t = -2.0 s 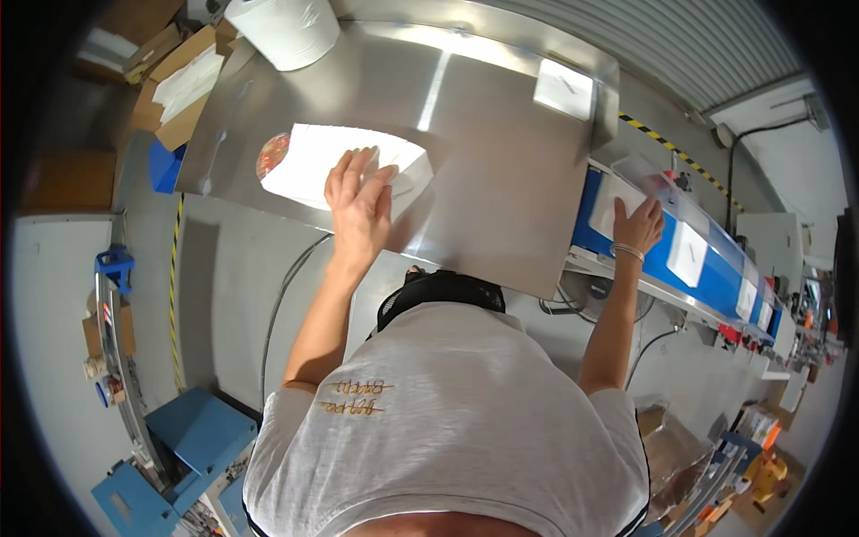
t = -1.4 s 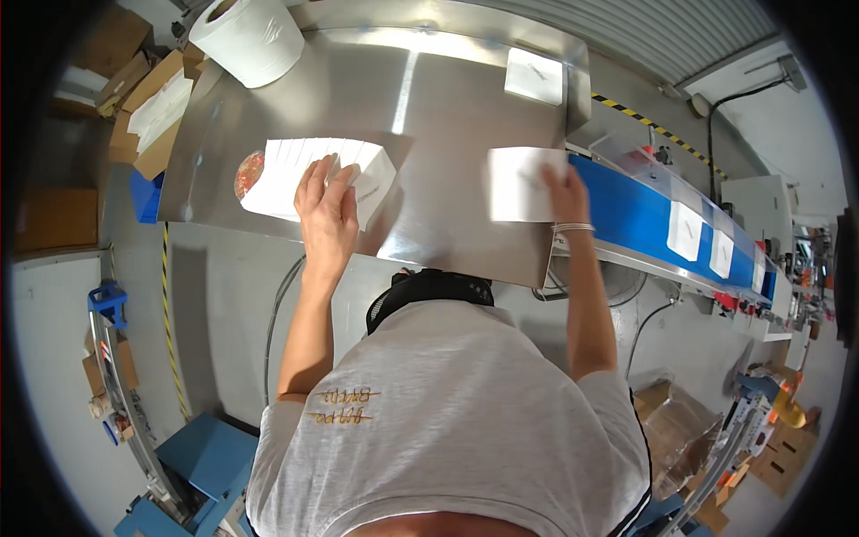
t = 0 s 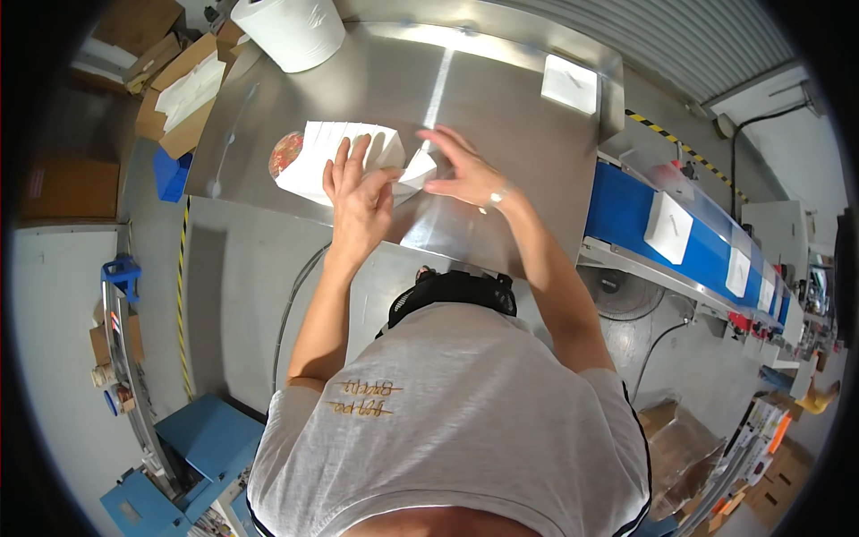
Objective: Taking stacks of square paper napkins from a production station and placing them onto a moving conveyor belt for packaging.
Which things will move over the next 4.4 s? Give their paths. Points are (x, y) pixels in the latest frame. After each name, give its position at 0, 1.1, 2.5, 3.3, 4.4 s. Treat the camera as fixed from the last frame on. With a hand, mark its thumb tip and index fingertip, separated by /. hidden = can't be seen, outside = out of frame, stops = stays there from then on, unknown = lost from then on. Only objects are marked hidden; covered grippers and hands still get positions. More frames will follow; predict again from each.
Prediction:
white napkin stack: (417, 170) (622, 200) (622, 200) (622, 200) hidden
white napkin stack: hidden (393, 165) (694, 237) stops
white napkin stack: hidden hidden (453, 170) (668, 225) (668, 225)
white napkin stack: hidden hidden hidden (361, 162) (763, 291)
left hand: (385, 188)/(396, 168) (377, 176)/(368, 147) (329, 169)/(328, 146) (353, 181)/(347, 158) (502, 226)/(520, 205)
right hand: (429, 181)/(425, 142) (410, 173)/(407, 142) (475, 158)/(479, 155) (386, 174)/(376, 147) (623, 215)/(634, 203)

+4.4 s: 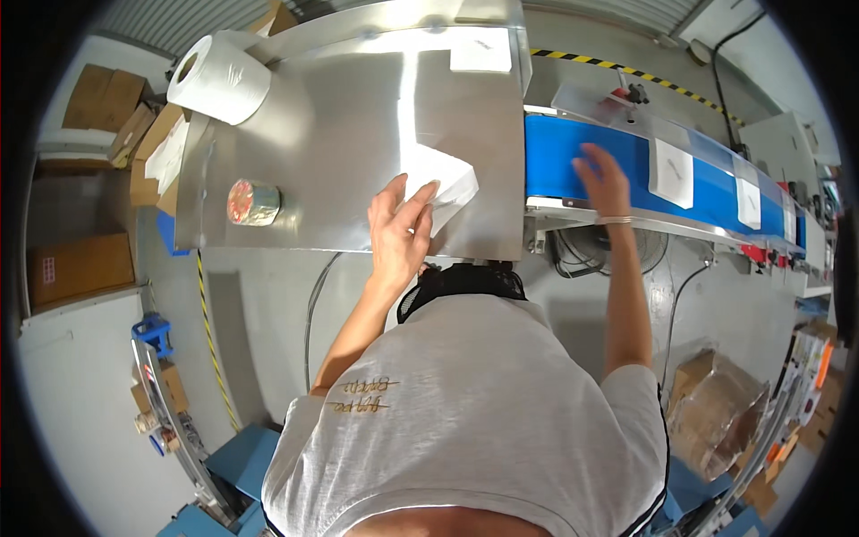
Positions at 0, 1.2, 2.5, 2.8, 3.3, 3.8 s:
white napkin stack: (454, 185) (684, 178) stops
white napkin stack: (425, 181) (424, 179) (548, 221) (584, 184) (704, 182) (704, 182)
left hand: (426, 211)/(434, 187) (409, 206)/(414, 181) (534, 197)/(545, 180) (563, 175)/(556, 145) (529, 195)/(529, 188) (509, 225)/(513, 221)
right hand: (576, 165)/(586, 148) (499, 174)/(498, 140) (599, 169)/(565, 170) (617, 176)/(611, 169) (680, 243)/(681, 248) (528, 309)/(527, 309)

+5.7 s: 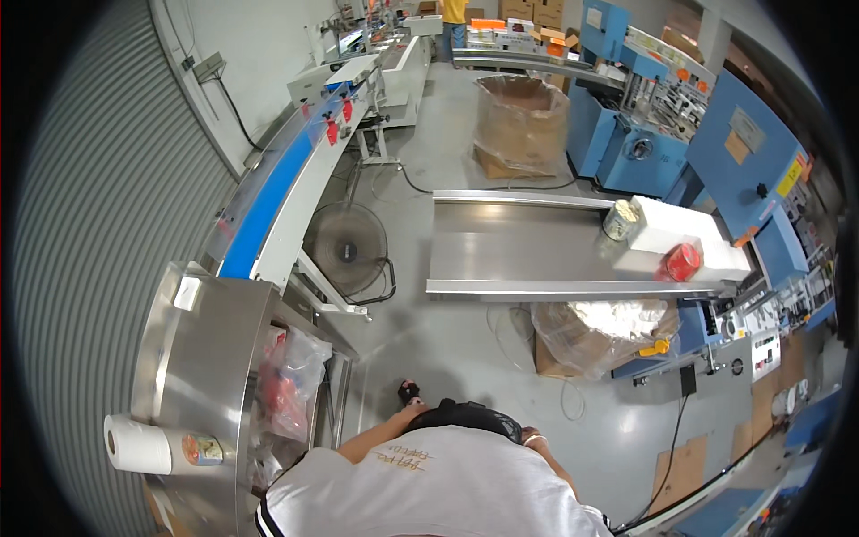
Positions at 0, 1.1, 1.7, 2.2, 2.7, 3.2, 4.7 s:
left hand: (423, 413)/(425, 411) (536, 292)/(532, 293) (504, 266)/(496, 275) (500, 266)/(490, 275) (506, 272)/(498, 283) (526, 270)/(518, 276) (529, 264)/(523, 268)
right hand: (507, 436)/(512, 436) (527, 416)/(527, 415) (570, 408)/(569, 408) (575, 412)/(573, 413) (556, 369)/(553, 369) (570, 272)/(571, 275) (573, 271)/(574, 272)

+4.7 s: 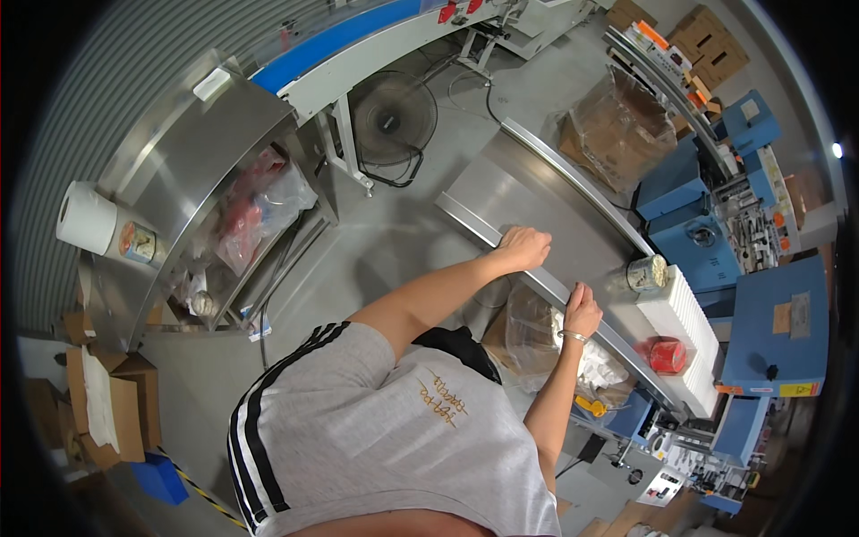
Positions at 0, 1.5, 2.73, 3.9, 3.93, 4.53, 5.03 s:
left hand: (547, 248)/(540, 247) (544, 246)/(541, 243) (374, 102)/(372, 99) (396, 81)/(383, 80) (397, 82)/(384, 80) (395, 90)/(381, 83) (390, 94)/(378, 88)
right hand: (580, 286)/(580, 287) (578, 288)/(582, 286) (568, 327)/(590, 347) (572, 377)/(589, 412) (573, 376)/(589, 410) (570, 377)/(584, 410) (571, 363)/(587, 401)

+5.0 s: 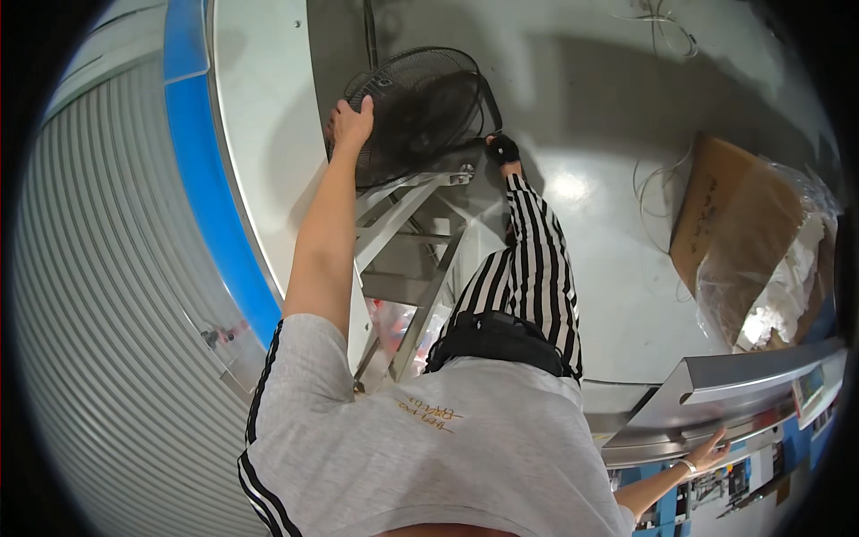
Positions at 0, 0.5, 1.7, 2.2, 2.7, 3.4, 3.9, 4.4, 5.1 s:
black floor fan: (416, 117) (609, 365) stops
gold tin can: (807, 384) (807, 384) (807, 384) (807, 384) (807, 384) (812, 378) (817, 351) (783, 359) (772, 395)
left hand: (368, 99)/(340, 102) (413, 140)/(389, 132) (536, 275)/(533, 265) (667, 409)/(672, 396) (712, 428)/(718, 421) (811, 367)/(822, 365) (822, 334)/(828, 324) (811, 330)/(811, 312) (821, 358)/(809, 334)
right hand: (724, 427)/(729, 441) (730, 409)/(736, 422) (740, 385)/(745, 394) (731, 414)/(741, 405) (671, 435)/(673, 431) (722, 420)/(723, 414) (776, 399)/(780, 392) (777, 405)/(780, 396) (797, 380)/(814, 379)

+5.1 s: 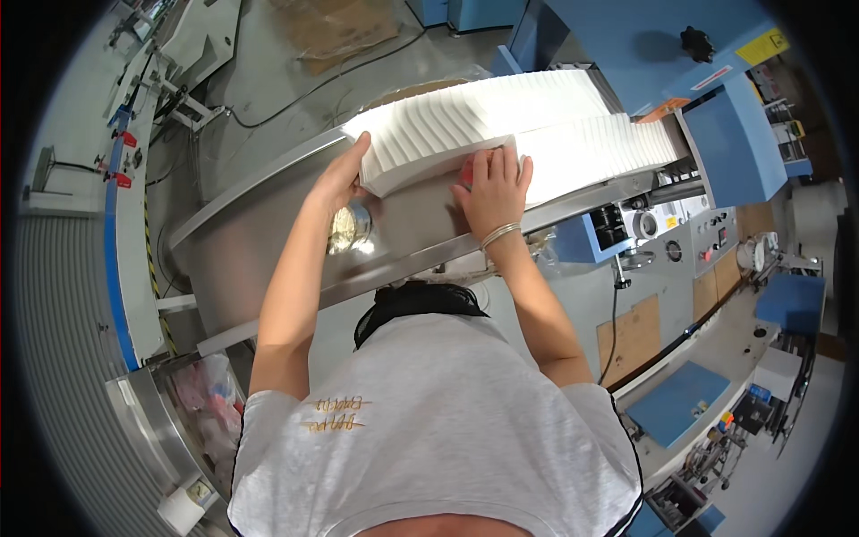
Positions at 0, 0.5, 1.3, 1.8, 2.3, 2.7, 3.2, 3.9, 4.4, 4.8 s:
red tin can: (476, 173) (475, 190) (485, 195) stops
long row of white napkins: (472, 122) (472, 122) (468, 118) (467, 120) (467, 121) (466, 120) (463, 119) (392, 139) (250, 213) (226, 237)
left hand: (366, 132)/(382, 150) (367, 122)/(354, 136) (380, 131)/(364, 132) (380, 133)/(363, 136) (379, 134)/(367, 134) (378, 131)/(366, 130) (374, 130)/(353, 140) (324, 143)/(321, 151) (201, 226)/(211, 218) (181, 263)/(189, 256)
right hand: (457, 187)/(484, 153) (467, 202)/(473, 170) (574, 94)/(575, 85) (579, 77)/(580, 78) (581, 77)/(583, 78) (574, 82)/(573, 81) (549, 90)/(575, 100) (475, 90)/(510, 101) (304, 161)/(343, 145) (266, 188)/(314, 156)

